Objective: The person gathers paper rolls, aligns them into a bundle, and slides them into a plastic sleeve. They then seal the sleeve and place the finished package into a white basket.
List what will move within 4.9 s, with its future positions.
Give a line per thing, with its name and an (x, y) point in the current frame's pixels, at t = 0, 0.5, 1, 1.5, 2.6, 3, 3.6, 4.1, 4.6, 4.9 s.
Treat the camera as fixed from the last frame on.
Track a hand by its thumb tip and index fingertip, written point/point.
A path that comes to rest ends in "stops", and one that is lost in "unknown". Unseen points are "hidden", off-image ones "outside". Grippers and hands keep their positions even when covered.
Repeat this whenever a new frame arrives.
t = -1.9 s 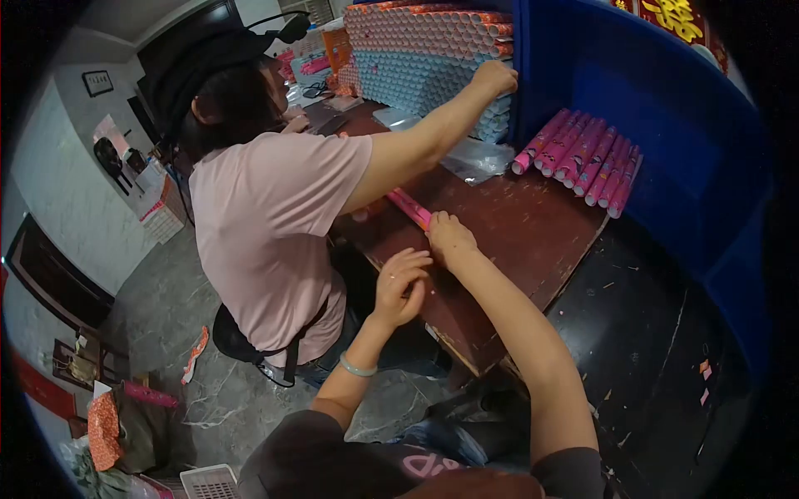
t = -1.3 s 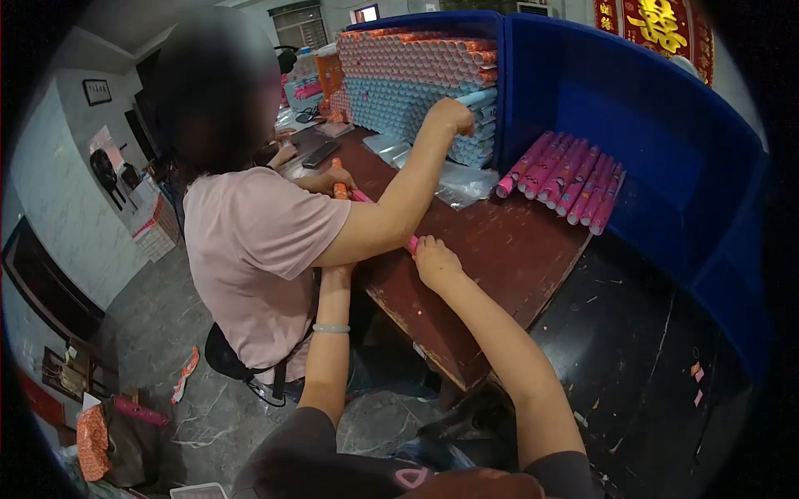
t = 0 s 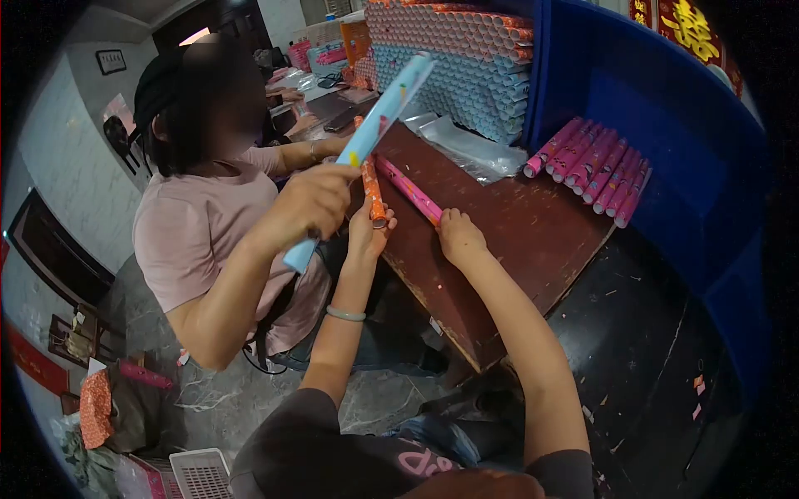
bundle of pink, blue and orange paper rolls: (409, 191) (417, 197) (421, 206) (403, 200) (397, 184) (425, 205) (427, 206) (425, 209) (430, 212) (431, 213)
left hand: (364, 195)/(379, 195) (419, 253)/(435, 243) (467, 364)/(472, 341) (447, 316)/(442, 283) (447, 304)/(443, 274) (444, 296)/(441, 263) (474, 324)/(487, 305) (455, 321)/(460, 290) (474, 304)/(471, 276) (474, 302)/(466, 277)
right hand: (438, 230)/(448, 218) (441, 229)/(450, 220) (441, 227)/(449, 219) (443, 226)/(442, 216) (433, 251)/(448, 225) (459, 254)/(470, 228) (471, 262)/(481, 235) (472, 261)/(481, 231) (469, 259)/(490, 231) (459, 266)/(490, 229)

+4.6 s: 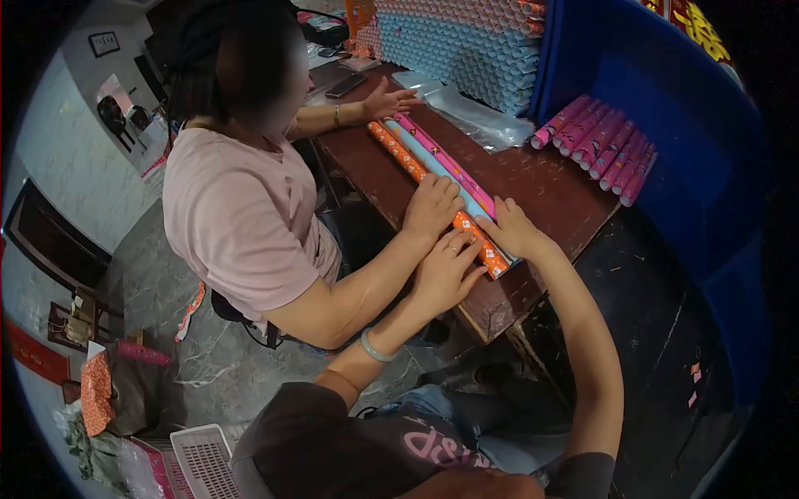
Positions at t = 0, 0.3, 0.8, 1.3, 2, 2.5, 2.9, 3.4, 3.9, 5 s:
bundle of pink, blue and orange paper rolls: (442, 173) (441, 174) (451, 183) (453, 185) (447, 179) (446, 176) (449, 174) (447, 173) (460, 180) (541, 278)
left hand: (482, 271)/(479, 242) (482, 269)/(474, 243) (474, 261)/(468, 247) (466, 260)/(464, 253) (468, 262)/(464, 249) (468, 262)/(467, 247) (468, 264)/(468, 249) (471, 263)/(471, 244) (487, 269)/(486, 223) (532, 242)/(525, 227)
right hand: (476, 226)/(497, 199) (467, 232)/(497, 196) (469, 252)/(499, 195) (463, 241)/(496, 200) (464, 237)/(489, 207) (476, 239)/(496, 207) (478, 241)/(505, 202) (483, 237)/(499, 203) (497, 241)/(511, 207) (584, 369)/(605, 326)

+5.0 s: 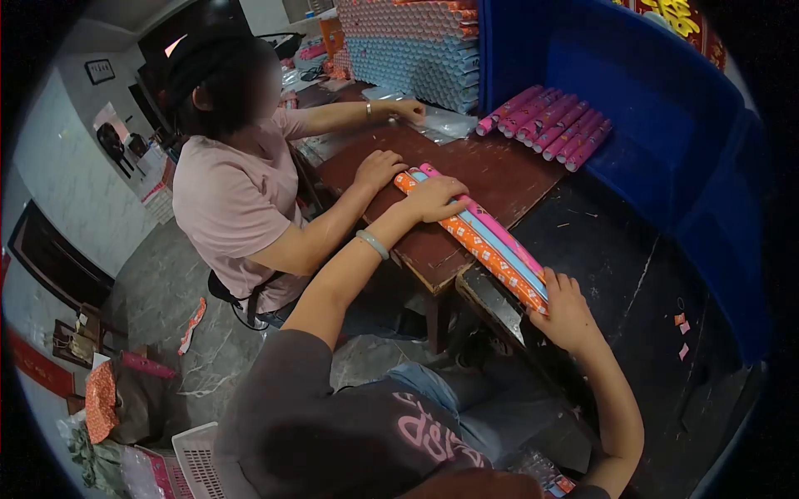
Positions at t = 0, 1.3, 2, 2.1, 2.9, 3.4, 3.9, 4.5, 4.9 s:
clear plastic sleeve: (322, 147) (322, 147) (322, 147) (322, 147) (322, 147) (322, 147) (322, 147) (322, 147) (373, 165)
left hand: (468, 205)/(464, 196) (446, 212)/(463, 182) (445, 213)/(461, 185) (445, 214)/(461, 186) (445, 214)/(459, 186) (444, 212)/(457, 186) (442, 213)/(457, 186) (445, 210)/(457, 185) (455, 215)/(471, 188)
right hand: (535, 313)/(550, 270) (534, 304)/(549, 263) (532, 307)/(547, 264) (532, 306)/(547, 264) (532, 307)/(548, 263) (530, 304)/(546, 260) (529, 302)/(545, 259) (530, 301)/(546, 258) (549, 305)/(563, 259)

